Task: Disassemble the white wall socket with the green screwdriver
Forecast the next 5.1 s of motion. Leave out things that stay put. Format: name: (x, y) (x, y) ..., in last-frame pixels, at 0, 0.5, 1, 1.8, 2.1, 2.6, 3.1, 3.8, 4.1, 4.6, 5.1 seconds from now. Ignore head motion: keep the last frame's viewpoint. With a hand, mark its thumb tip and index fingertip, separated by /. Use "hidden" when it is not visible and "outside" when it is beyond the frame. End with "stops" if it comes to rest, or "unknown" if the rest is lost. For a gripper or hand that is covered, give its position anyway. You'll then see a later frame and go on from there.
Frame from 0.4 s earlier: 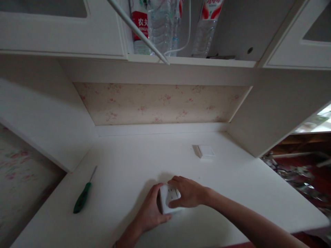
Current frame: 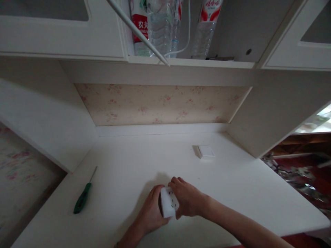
white wall socket: (169, 202) (168, 203) (168, 199) (179, 202) (181, 202) (181, 203) (180, 200) (179, 200) (178, 200) (179, 202) (178, 203)
white socket cover frame: (171, 200) (170, 202) (171, 197) (178, 202) (178, 202) (177, 201) (176, 199) (175, 198) (174, 199) (174, 201) (173, 202)
left hand: (169, 219)/(165, 188) (168, 219)/(165, 189) (169, 217)/(163, 186) (182, 220)/(186, 193) (182, 220)/(190, 195) (183, 219)/(187, 197) (178, 208)/(183, 188) (174, 201)/(175, 194) (174, 204)/(175, 183) (177, 203)/(182, 188) (175, 204)/(182, 191)
right hand: (176, 220)/(169, 192) (176, 218)/(169, 192) (175, 214)/(166, 183) (178, 219)/(173, 186) (180, 222)/(176, 185) (183, 222)/(176, 188) (177, 219)/(176, 185) (176, 219)/(176, 184) (176, 219)/(175, 184) (178, 221)/(176, 185) (176, 221)/(175, 185)

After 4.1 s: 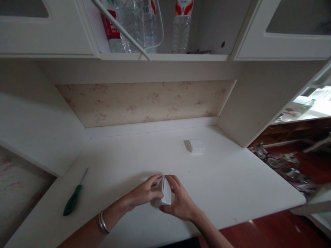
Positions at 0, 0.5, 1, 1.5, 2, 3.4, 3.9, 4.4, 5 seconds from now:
white wall socket: (165, 192) (166, 194) (165, 195) (163, 196) (166, 195) (172, 190) (173, 190) (176, 183) (157, 190)
white socket cover frame: (161, 192) (161, 193) (160, 194) (158, 195) (161, 194) (168, 190) (169, 190) (175, 187) (155, 193)
left hand: (161, 196)/(163, 176) (163, 195)/(169, 181) (161, 196)/(169, 184) (159, 196)/(167, 188) unknown
right hand: (163, 210)/(162, 178) (165, 212)/(163, 178) (163, 212)/(163, 179) (163, 213)/(162, 180) (164, 211)/(164, 180) (169, 209)/(169, 178) (171, 205)/(171, 177) (177, 183)/(184, 170) (167, 194)/(165, 187)

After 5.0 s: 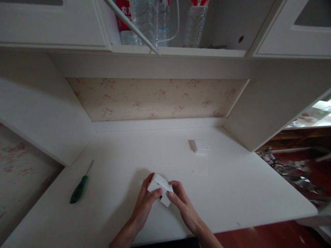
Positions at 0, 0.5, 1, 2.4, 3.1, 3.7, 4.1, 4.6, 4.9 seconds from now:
white wall socket: (160, 187) (159, 191) (158, 187) (150, 187) (147, 186) (150, 181) (154, 186) stops
white socket cover frame: (159, 189) (160, 193) (159, 189) (151, 188) (149, 187) (154, 182) (157, 185) stops
left hand: (160, 188)/(154, 174) (163, 195)/(161, 178) (160, 189)/(158, 177) (157, 198)/(153, 170) (154, 197)/(151, 171) (149, 193)/(147, 169) (156, 198)/(150, 171) (159, 199)/(153, 176) (159, 199)/(152, 175)
right hand: (171, 192)/(169, 185) (164, 191)/(155, 182) (164, 188)/(155, 180) (155, 193)/(146, 191) (151, 194)/(147, 191) (149, 178)/(145, 174) (154, 169)/(154, 174) stops

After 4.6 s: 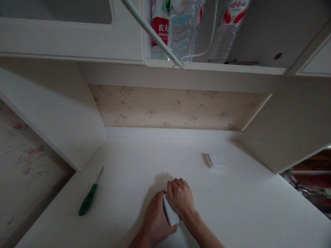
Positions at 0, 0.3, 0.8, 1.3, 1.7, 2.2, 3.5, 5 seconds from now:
white wall socket: (171, 209) (170, 208) (172, 204) (169, 193) (170, 193) stops
white socket cover frame: (173, 208) (171, 206) (168, 198) (179, 194) (170, 203) (164, 196) (119, 148) (119, 148)
green screwdriver: (91, 193) (91, 193) (91, 193) (91, 193) (91, 193) (91, 193) (92, 194) (198, 191)
left hand: (174, 224)/(167, 193) (174, 224)/(166, 192) (172, 216)/(168, 194) (168, 209)/(161, 182) (160, 198)/(162, 189) (154, 192)/(156, 187) (95, 184)/(88, 184) (170, 199)/(167, 182)
right hand: (170, 183)/(169, 190) (169, 183)/(168, 188) (169, 174)/(168, 184) (185, 170)/(184, 183) (177, 176)/(177, 188) (176, 175)/(173, 184) (196, 207)/(192, 207) (208, 172)/(204, 184)

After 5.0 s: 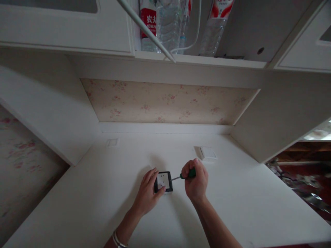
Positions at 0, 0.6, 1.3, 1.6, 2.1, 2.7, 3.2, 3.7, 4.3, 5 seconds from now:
green screwdriver: (185, 175) (177, 170) (172, 165) (172, 166) (170, 165) (177, 167) (177, 167) (178, 168) (182, 165) (175, 165)
right hand: (195, 159)/(191, 169) (183, 158)/(181, 169) (170, 156)/(170, 158) (169, 155)/(172, 160) (165, 157)/(167, 160) (180, 163)/(182, 165) (181, 162)/(181, 165) (181, 164)/(181, 166) (185, 159)/(186, 163) (169, 159)/(179, 159)

